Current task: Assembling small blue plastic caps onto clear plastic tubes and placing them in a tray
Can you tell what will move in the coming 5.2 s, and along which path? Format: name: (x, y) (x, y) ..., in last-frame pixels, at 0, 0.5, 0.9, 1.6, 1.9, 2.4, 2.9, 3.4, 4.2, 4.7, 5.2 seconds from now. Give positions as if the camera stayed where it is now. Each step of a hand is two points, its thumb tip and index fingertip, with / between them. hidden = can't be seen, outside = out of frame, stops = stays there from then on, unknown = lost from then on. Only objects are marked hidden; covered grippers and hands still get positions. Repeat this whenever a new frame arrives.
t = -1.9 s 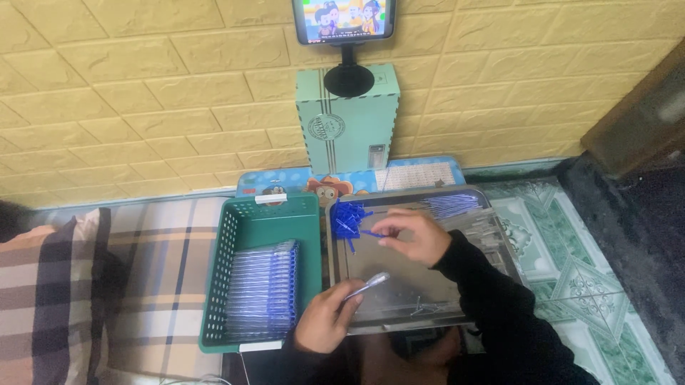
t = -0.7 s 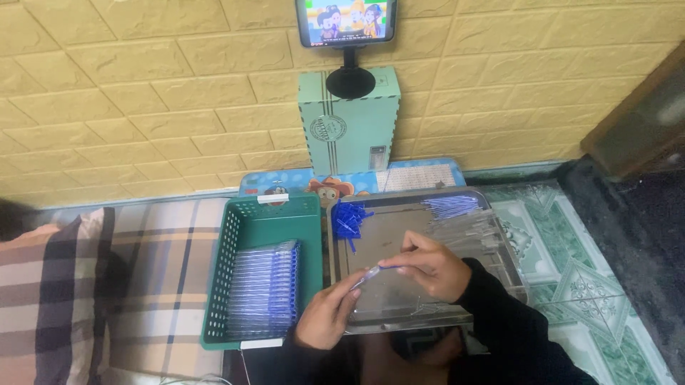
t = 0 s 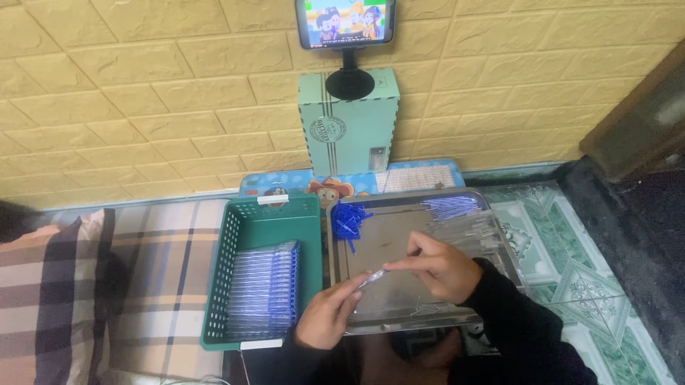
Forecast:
clear plastic pen tube: (361, 284) (362, 286) (361, 287) (361, 290) (363, 290) (369, 290) (349, 292) (262, 285) (265, 317) stops
blue plastic pen cap: (389, 269) (395, 271) (387, 276) (380, 280) (383, 279) (391, 283) (373, 293) (284, 283) (286, 318) stops
left hand: (358, 298)/(368, 277) (359, 299)/(370, 279) (358, 300)/(370, 280) (358, 302)/(369, 283) (359, 302)/(367, 285) (362, 304)/(367, 290) (331, 310)/(341, 284) (241, 308)/(257, 282) (251, 324)/(259, 318) (256, 318)/(257, 313) (249, 317)/(257, 300)
right hand: (417, 269)/(388, 269) (412, 270)/(399, 268) (395, 279)/(386, 268) (391, 283)/(385, 274) (394, 283)/(390, 274) (402, 290)/(402, 280) (397, 310)/(391, 281) (396, 292)/(394, 270) (429, 285)/(425, 271) (443, 284)/(439, 271) (448, 284)/(445, 270)

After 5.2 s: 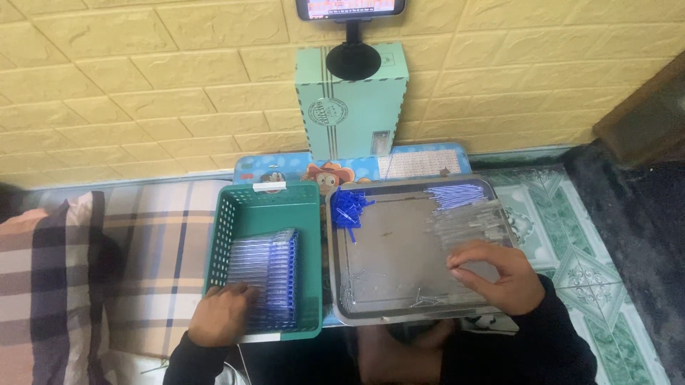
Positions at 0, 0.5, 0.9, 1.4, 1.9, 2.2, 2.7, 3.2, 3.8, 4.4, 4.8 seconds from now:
left hand: (245, 307)/(254, 289) (249, 307)/(254, 294) (243, 308)/(251, 295) (243, 308)/(250, 296) (243, 311)/(249, 294) (273, 304)/(278, 282) (461, 286)/(460, 263) (476, 266)/(470, 261) (477, 266)/(472, 271) (483, 278)/(476, 279) (461, 273)/(458, 271)
right hand: (456, 279)/(453, 265) (456, 278)/(452, 264) (458, 281)/(456, 266) (459, 282)/(457, 268) (460, 283)/(458, 271) (461, 284)/(459, 272) (474, 299)/(470, 289) (468, 296)/(466, 285) (473, 296)/(473, 286) (480, 299)/(478, 288) (475, 302)/(473, 291)

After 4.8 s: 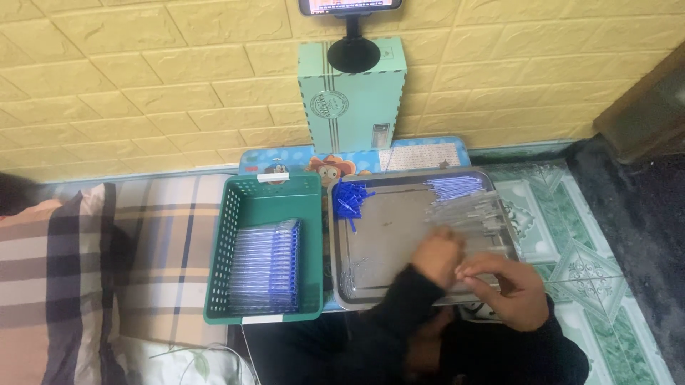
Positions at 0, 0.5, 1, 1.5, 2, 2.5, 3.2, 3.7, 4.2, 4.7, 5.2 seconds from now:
clear plastic pen tube: hidden (347, 260) (336, 262) (344, 273) stops
small metal spring: hidden hidden hidden hidden hidden hidden hidden (363, 289) (364, 262) (361, 263) (359, 265)
left hand: (456, 263)/(454, 261) (350, 265)/(352, 246) (339, 266)/(341, 248) (349, 275)/(351, 266) (349, 277)/(352, 265) (348, 277)/(352, 262) (348, 278)/(351, 266) (346, 277)/(350, 267) (347, 276)/(358, 260) (347, 276)/(356, 259) (347, 278)/(355, 265)
right hand: (466, 287)/(465, 275) (397, 286)/(391, 273) (382, 296)/(376, 281) (373, 298)/(369, 286) (366, 299)/(365, 291) (356, 301)/(357, 286) (361, 295)/(361, 293) (366, 299)/(372, 292) (371, 273)/(365, 259) stops

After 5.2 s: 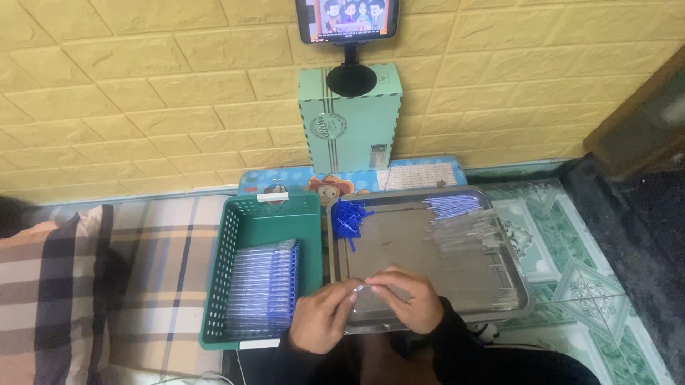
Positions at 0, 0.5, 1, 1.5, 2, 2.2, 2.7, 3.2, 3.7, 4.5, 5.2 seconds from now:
thin blue ink refill: hidden hidden hidden hidden hidden hidden hidden (446, 203) (433, 224) (412, 279) (404, 285)
right hand: (374, 292)/(367, 283) (372, 294)/(368, 285) (397, 283)/(391, 269) (450, 222)/(448, 212) (458, 213)/(452, 210) (454, 210)/(452, 209) (450, 207)/(452, 207) (448, 206)/(450, 206) (429, 230)/(421, 224) (416, 285)/(413, 283) (406, 291)/(405, 288)

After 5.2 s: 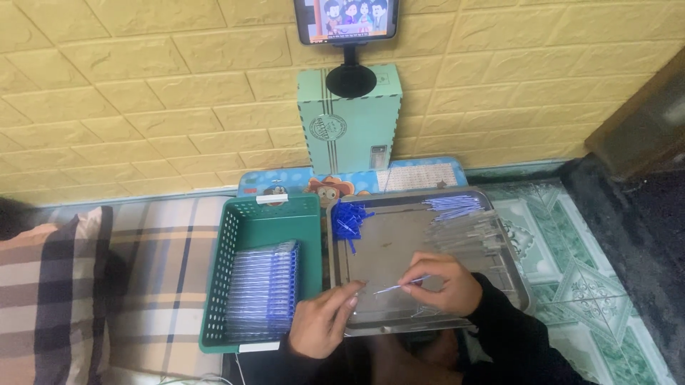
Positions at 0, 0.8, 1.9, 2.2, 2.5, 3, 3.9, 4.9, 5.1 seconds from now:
thin blue ink refill: (404, 284) (394, 281) (390, 283) (388, 283) (384, 284) (348, 289) hidden hidden hidden
blue plastic pen cap: hidden hidden hidden hidden hidden hidden (369, 215) (377, 224) (375, 245)
right hand: (406, 290)/(404, 287) (399, 286)/(400, 284) (394, 289)/(393, 285) (388, 291)/(384, 270) (388, 292)/(388, 259) (405, 268)/(405, 240) (377, 221)/(372, 211) (393, 223)/(384, 220) (390, 245)/(379, 245)

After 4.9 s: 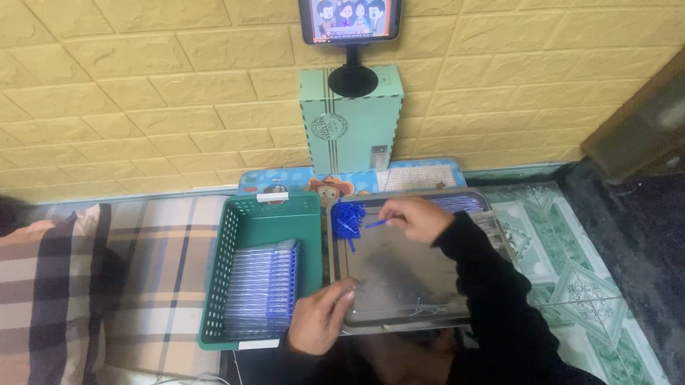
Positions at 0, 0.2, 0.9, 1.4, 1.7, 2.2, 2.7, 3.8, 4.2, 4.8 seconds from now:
clear plastic pen tube: (348, 289) (347, 289) (339, 294) (340, 294) (340, 294) (337, 298) (338, 300) (336, 299) (279, 306) (255, 311)
blue plastic pen cap: (377, 224) (375, 244) (368, 278) (366, 282) (361, 286) (352, 291) (353, 293) (354, 292) (307, 303) (276, 310)
left hand: (350, 297)/(352, 284) (349, 296)/(354, 280) (348, 297)/(349, 286) (347, 300)/(350, 289) (349, 301)/(351, 288) (349, 303)/(348, 289) (352, 303)/(347, 291) (349, 304)/(348, 294) (275, 327)/(288, 302) (241, 325)/(254, 307)
right hand: (393, 223)/(383, 219) (390, 244)/(379, 244) (386, 278)/(374, 275) (383, 280)/(370, 278) (377, 286)/(369, 278) (363, 294)/(355, 280) (367, 297)/(360, 280) (368, 296)/(362, 282) (379, 304)/(371, 279) (414, 292)/(410, 270)

